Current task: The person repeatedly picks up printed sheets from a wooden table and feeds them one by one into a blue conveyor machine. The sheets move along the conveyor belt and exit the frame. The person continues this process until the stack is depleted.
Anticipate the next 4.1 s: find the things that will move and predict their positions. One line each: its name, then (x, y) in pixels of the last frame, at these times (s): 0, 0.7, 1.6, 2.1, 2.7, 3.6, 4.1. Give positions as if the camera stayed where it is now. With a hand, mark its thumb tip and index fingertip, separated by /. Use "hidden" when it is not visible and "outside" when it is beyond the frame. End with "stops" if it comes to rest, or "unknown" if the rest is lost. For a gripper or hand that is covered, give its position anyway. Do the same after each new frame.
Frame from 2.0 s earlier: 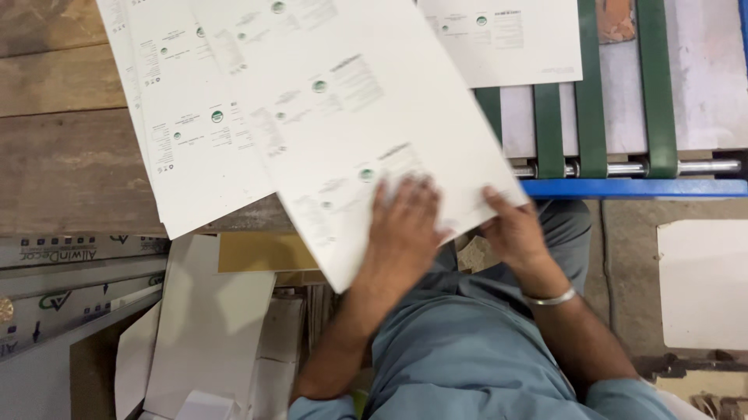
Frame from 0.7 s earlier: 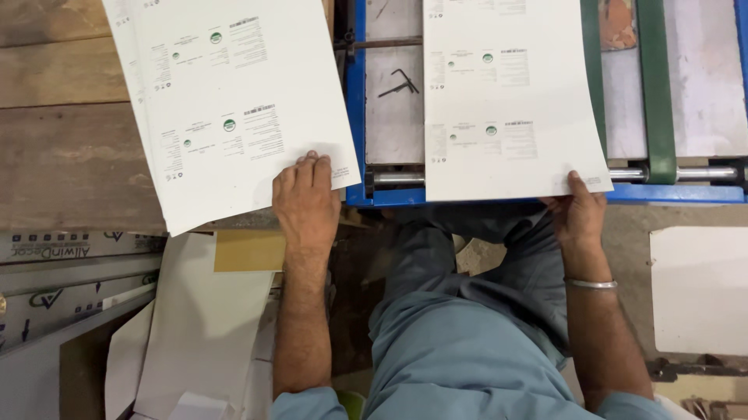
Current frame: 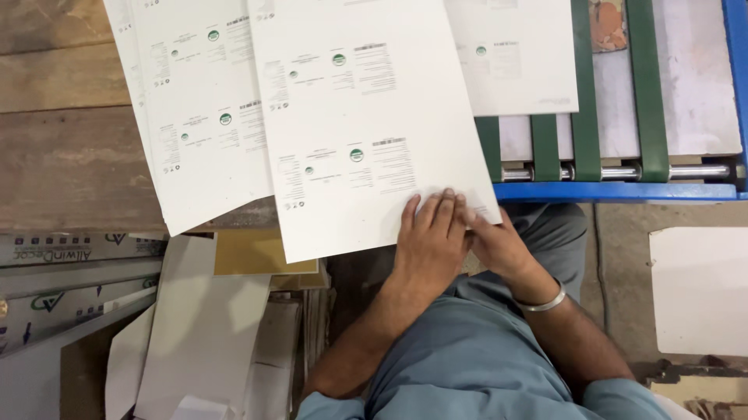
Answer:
white printed sheet: (362, 99) (524, 115) (545, 68) (602, 127) (602, 127) hidden hidden
white printed sheet: (205, 87) (205, 87) (237, 66) (229, 76) (478, 106) (509, 89) (496, 60)
left hand: (462, 232)/(457, 199) (339, 169)/(320, 141) (337, 171)/(318, 148) (303, 167)/(301, 143) (346, 168)/(318, 134) (322, 169)/(322, 151) (328, 181)/(321, 151)
right hand: (470, 212)/(454, 196) (589, 233)/(596, 221) (573, 170)/(561, 167) (533, 212)/(518, 198) (582, 191)/(590, 172) (573, 180)/(573, 167) (533, 198)/(518, 192)

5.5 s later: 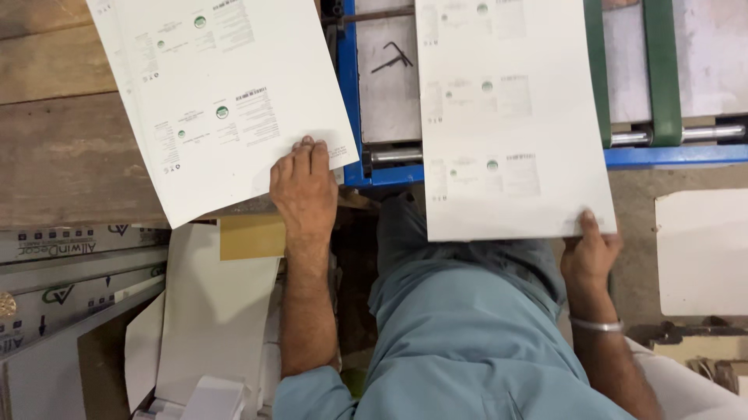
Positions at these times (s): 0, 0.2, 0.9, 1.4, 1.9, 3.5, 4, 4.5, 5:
white printed sheet: (510, 99) (510, 76) (521, 48) (521, 48) (521, 48) (521, 48) (521, 48) hidden hidden
white printed sheet: (228, 76) (228, 76) (210, 82) (391, 96) (510, 104) outside stops
white printed sheet: hidden hidden hidden (222, 84) (222, 84) (222, 84) (222, 84) (222, 84) (355, 27)
left hand: (320, 158)/(320, 143) (323, 163)/(320, 143) (293, 161)/(288, 137) (402, 187)/(378, 148) (317, 163)/(312, 141) (382, 71)/(361, 57) unknown
right hand: (587, 214)/(592, 205) (588, 172)/(595, 160) (505, 184)/(487, 174) (532, 162)/(527, 149) (591, 210)/(594, 198) outside unknown

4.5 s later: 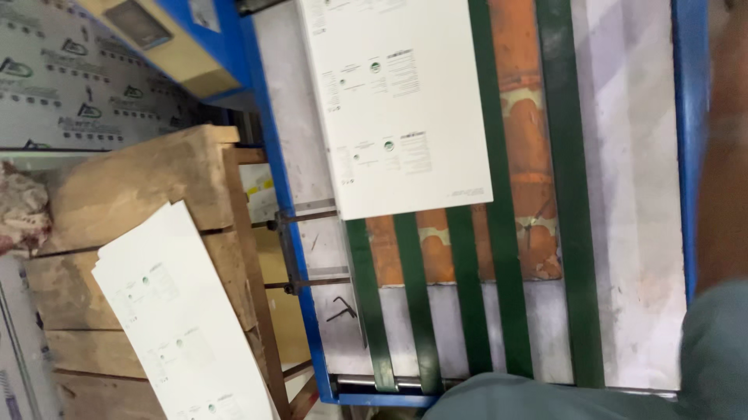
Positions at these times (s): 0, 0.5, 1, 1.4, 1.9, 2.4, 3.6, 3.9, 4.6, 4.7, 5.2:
white printed sheet: (193, 338) (283, 305) (364, 336) (343, 347) outside outside hidden hidden hidden hidden hidden
white printed sheet: hidden (160, 375) (160, 375) (160, 375) (148, 406) (325, 397) outside stops
left hand: (347, 396)/(327, 376) (363, 415)/(350, 388) outside outside outside outside outside outside outside outside outside

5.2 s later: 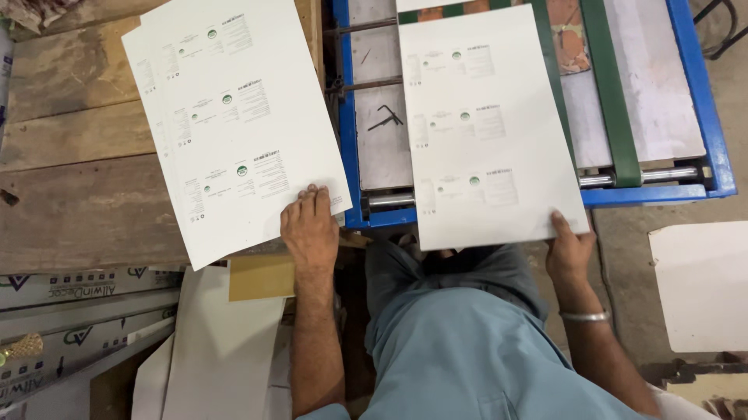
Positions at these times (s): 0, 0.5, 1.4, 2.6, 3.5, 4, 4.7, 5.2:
white printed sheet: (489, 123) (483, 68) outside outside outside outside hidden hidden
white printed sheet: (240, 114) (240, 114) (235, 125) (475, 104) outside stops
white printed sheet: hidden hidden hidden (248, 116) (248, 116) (254, 111) outside outside
left hand: (326, 206)/(324, 188) (326, 210)/(323, 190) (297, 212)/(293, 192) (335, 213)/(328, 190) (342, 231)/(325, 202) (334, 244)/(321, 206) (456, 159)/(430, 129) (338, 172)/(326, 151)
right hand: (556, 214)/(564, 206) (534, 162)/(528, 160) (514, 200)/(502, 196) (557, 195)/(561, 182) (533, 207)/(522, 205) (551, 170)/(536, 176) (491, 101)/(482, 101) (592, 123)/(597, 120)

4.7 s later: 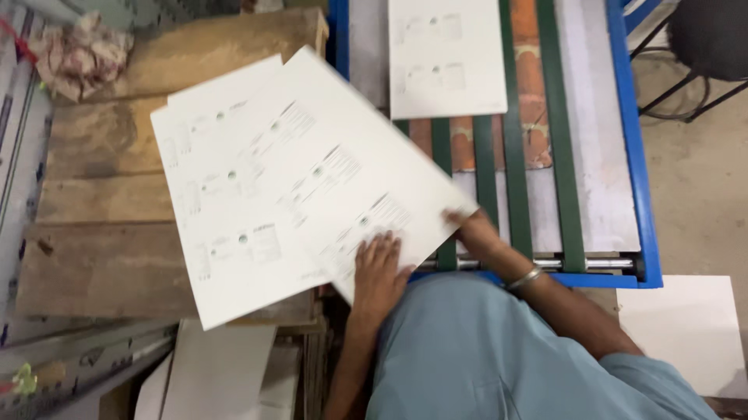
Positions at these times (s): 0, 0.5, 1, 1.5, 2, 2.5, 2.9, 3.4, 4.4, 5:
white printed sheet: (339, 175) (454, 141) (427, 127) (407, 74) (407, 74) (407, 74) (407, 74) (407, 74) hidden hidden
white printed sheet: (222, 204) (222, 204) (222, 204) (222, 204) (248, 186) (291, 174) (416, 165) (466, 146) (436, 77) (436, 77)
white printed sheet: hidden hidden hidden hidden hidden (231, 182) (231, 182) (231, 182) (216, 177) (369, 137)
left hand: (411, 263)/(395, 237) (325, 259)/(317, 243) (330, 274)/(324, 261) (327, 282)/(323, 262) (314, 291)/(301, 262) (370, 259)/(366, 232) (367, 291)/(346, 262) (323, 269)/(315, 252) (306, 275)/(302, 256) (362, 257)/(345, 235)
right hand: (446, 211)/(442, 204) (526, 224)/(533, 219) (500, 197)/(508, 191) (495, 196)/(486, 197) (481, 217)/(472, 218) (405, 246)/(393, 236) (497, 229)/(500, 221) (515, 226)/(527, 218) (450, 210)/(442, 207) (475, 201)/(476, 191)

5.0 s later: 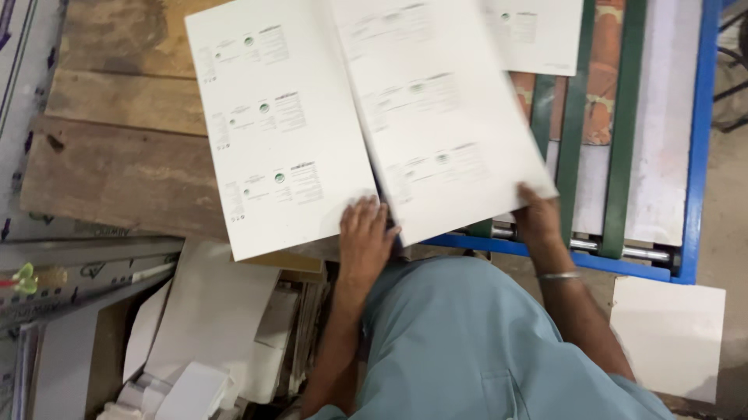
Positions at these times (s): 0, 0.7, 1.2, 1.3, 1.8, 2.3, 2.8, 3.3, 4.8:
white printed sheet: (435, 99) (520, 118) (531, 72) (528, 68) (547, 40) (547, 40) hidden hidden hidden
white printed sheet: (278, 117) (278, 117) (278, 117) (278, 117) (288, 123) (363, 123) (519, 119) (513, 102) (443, 51)
white printed sheet: hidden hidden hidden hidden hidden (289, 121) (289, 121) (289, 121) (513, 107)
left hand: (398, 227)/(383, 202) (360, 228)/(358, 209) (360, 233)/(360, 215) (358, 232)/(359, 215) (344, 231)/(340, 209) (440, 241)/(432, 213) (359, 226)/(356, 205) (358, 227)/(356, 214) (349, 213)/(346, 196)
right hand: (519, 185)/(521, 175) (554, 213)/(565, 211) (551, 156)/(547, 154) (541, 161)/(531, 161) (517, 197)/(509, 193) (454, 206)/(447, 203) (566, 217)/(574, 209) (558, 191)/(570, 192) (567, 206)/(581, 197)

